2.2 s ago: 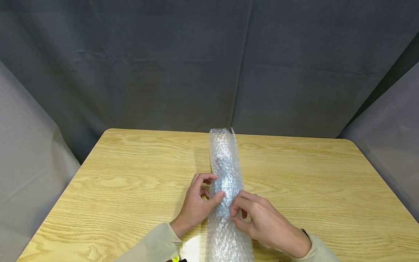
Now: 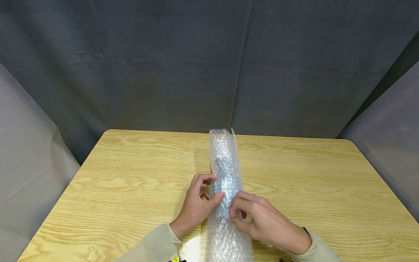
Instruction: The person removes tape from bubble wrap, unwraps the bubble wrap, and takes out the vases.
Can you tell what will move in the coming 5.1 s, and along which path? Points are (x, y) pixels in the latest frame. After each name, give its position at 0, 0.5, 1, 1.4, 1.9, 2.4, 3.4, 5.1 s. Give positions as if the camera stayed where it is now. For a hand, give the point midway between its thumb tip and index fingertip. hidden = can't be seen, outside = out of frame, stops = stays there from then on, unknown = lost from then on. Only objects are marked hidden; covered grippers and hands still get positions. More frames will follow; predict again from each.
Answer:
right hand: (238, 217) (237, 218) (237, 217) (237, 218) (238, 218) (238, 218) (239, 216) (248, 221)

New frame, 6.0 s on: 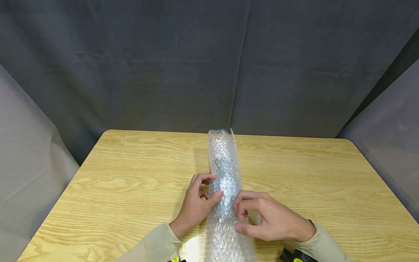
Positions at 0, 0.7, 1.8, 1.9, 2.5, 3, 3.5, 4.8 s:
clear bubble wrap sheet: (227, 197) (228, 197) (229, 198) (229, 198) (230, 198) (230, 197) (231, 197) (236, 198)
right hand: (246, 223) (242, 213) (245, 206) (247, 204) (252, 193) (254, 186) (256, 181) (260, 182)

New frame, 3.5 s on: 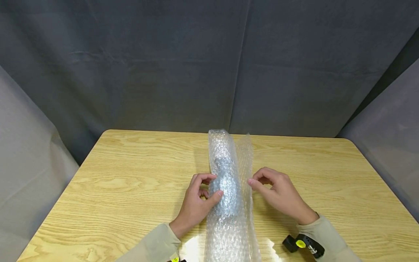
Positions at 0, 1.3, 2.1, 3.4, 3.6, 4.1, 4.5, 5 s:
right hand: (256, 181) (260, 182) (259, 182) (262, 184) (263, 184) (267, 180) (274, 172) (280, 167)

